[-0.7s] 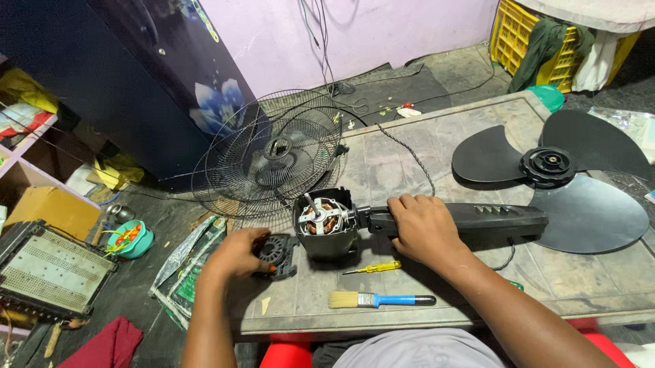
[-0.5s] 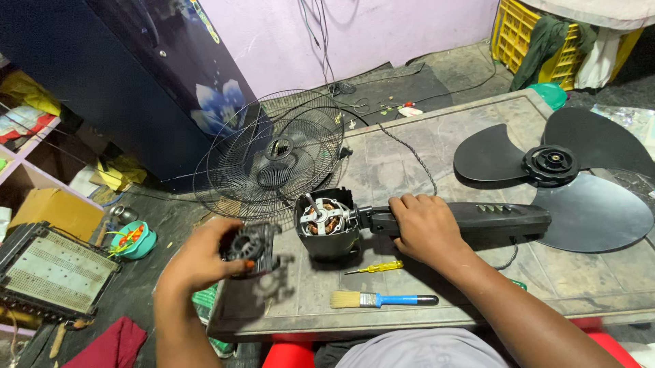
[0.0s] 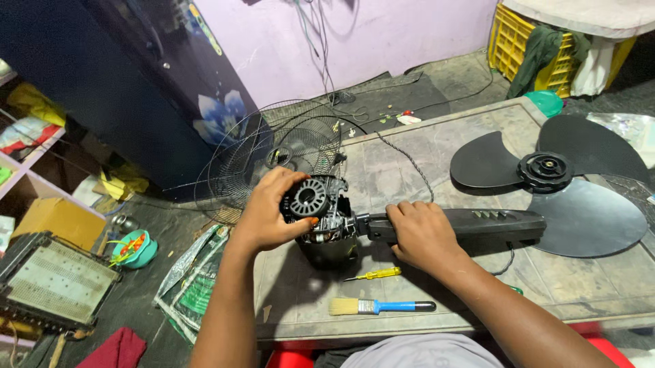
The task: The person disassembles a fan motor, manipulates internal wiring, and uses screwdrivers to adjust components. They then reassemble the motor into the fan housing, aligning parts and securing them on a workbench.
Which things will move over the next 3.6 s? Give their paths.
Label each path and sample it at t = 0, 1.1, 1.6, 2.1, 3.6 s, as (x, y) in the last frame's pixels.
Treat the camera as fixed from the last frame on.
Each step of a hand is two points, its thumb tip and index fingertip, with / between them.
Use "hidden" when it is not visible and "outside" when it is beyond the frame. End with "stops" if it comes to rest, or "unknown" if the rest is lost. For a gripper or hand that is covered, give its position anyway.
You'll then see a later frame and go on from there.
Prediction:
black plastic motor cover: (311, 198) (314, 205) (321, 215) stops
left hand: (312, 221)/(304, 176) (326, 228)/(307, 189) (333, 231)/(313, 195) (336, 224)/(311, 195) (337, 222)/(312, 194)
right hand: (396, 246)/(393, 213) (397, 248)/(393, 215) (398, 246)/(393, 214) (397, 249)/(392, 215) (346, 247)/(351, 192)

